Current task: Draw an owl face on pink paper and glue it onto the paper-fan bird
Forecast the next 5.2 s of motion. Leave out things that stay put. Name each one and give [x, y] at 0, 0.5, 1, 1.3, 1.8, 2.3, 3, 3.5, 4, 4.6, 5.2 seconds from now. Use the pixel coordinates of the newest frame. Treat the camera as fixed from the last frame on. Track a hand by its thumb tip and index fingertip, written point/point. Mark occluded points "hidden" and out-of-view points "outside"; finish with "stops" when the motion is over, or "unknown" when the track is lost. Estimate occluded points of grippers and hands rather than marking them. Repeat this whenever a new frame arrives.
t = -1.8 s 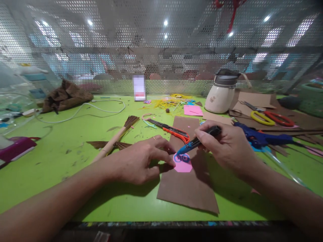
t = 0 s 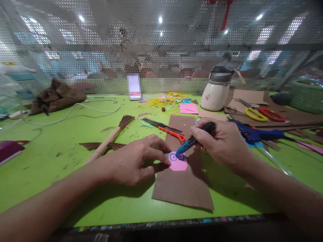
black marker with blue tip: [195, 139] [196, 141] [202, 135] [207, 132] [212, 137] [208, 138] [218, 140] [210, 137] [209, 149] [205, 151] [204, 153]
left hand: [156, 167]/[174, 169] [161, 167]/[174, 170] [163, 167]/[175, 170] [163, 168]/[176, 170] [161, 173]/[169, 175] [166, 177]/[169, 174] [166, 175]/[171, 172] [166, 174]/[171, 171] [167, 174]/[172, 172] [166, 172]/[174, 172] [167, 170]/[177, 172]
right hand: [192, 129]/[195, 141] [193, 129]/[197, 141] [199, 120]/[204, 134] [208, 112]/[213, 129] [210, 112]/[213, 130] [212, 119]/[210, 134] [225, 124]/[219, 138] [218, 126]/[210, 136] [209, 140]/[209, 150] [206, 141]/[204, 150] [205, 142]/[204, 152]

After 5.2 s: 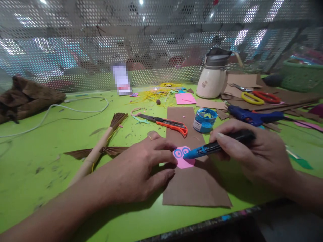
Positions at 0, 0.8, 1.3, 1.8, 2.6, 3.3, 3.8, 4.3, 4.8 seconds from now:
black marker with blue tip: [216, 146] [217, 146] [216, 146] [218, 146] [232, 132] [217, 97] [223, 98] [235, 101] [211, 133]
left hand: [174, 171]/[185, 170] [174, 171]/[183, 170] [173, 172]/[183, 170] [172, 171]/[182, 170] [172, 170]/[180, 169] stops
right hand: [216, 134]/[216, 145] [216, 134]/[217, 146] [217, 136]/[217, 148] [218, 134]/[218, 146] [235, 118]/[231, 130] [216, 83]/[226, 96] [225, 81]/[231, 97] [241, 76]/[242, 93] [203, 119]/[211, 136]

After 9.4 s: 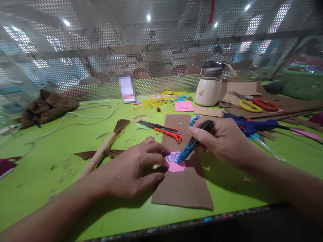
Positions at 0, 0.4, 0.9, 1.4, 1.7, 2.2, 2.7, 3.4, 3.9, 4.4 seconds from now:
black marker with blue tip: [194, 143] [193, 143] [193, 143] [193, 142] [193, 142] [194, 142] [196, 139] [205, 130] [202, 137] [200, 141]
left hand: [163, 175]/[170, 174] [163, 176]/[171, 174] [163, 176]/[171, 174] [163, 175]/[171, 173] [163, 175]/[171, 175] [163, 175]/[170, 174] [163, 175]/[170, 174] [164, 176]/[171, 174] [165, 176]/[170, 174] [170, 172]/[169, 175]
right hand: [188, 130]/[197, 144] [188, 130]/[198, 144] [187, 131]/[196, 145] [187, 130]/[195, 144] [187, 130]/[197, 145] [187, 130]/[196, 143] [190, 124]/[195, 137] [203, 113]/[205, 128] [199, 123]/[200, 134] [195, 126]/[199, 139]

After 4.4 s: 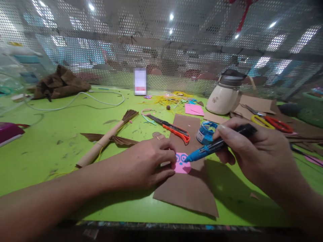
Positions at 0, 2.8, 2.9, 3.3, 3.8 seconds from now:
black marker with blue tip: [218, 145] [230, 140] [232, 141] [229, 141] [221, 145]
right hand: [218, 127]/[216, 143] [228, 124]/[227, 139] [229, 123]/[232, 141] [228, 124]/[226, 138] [218, 130]/[219, 145]

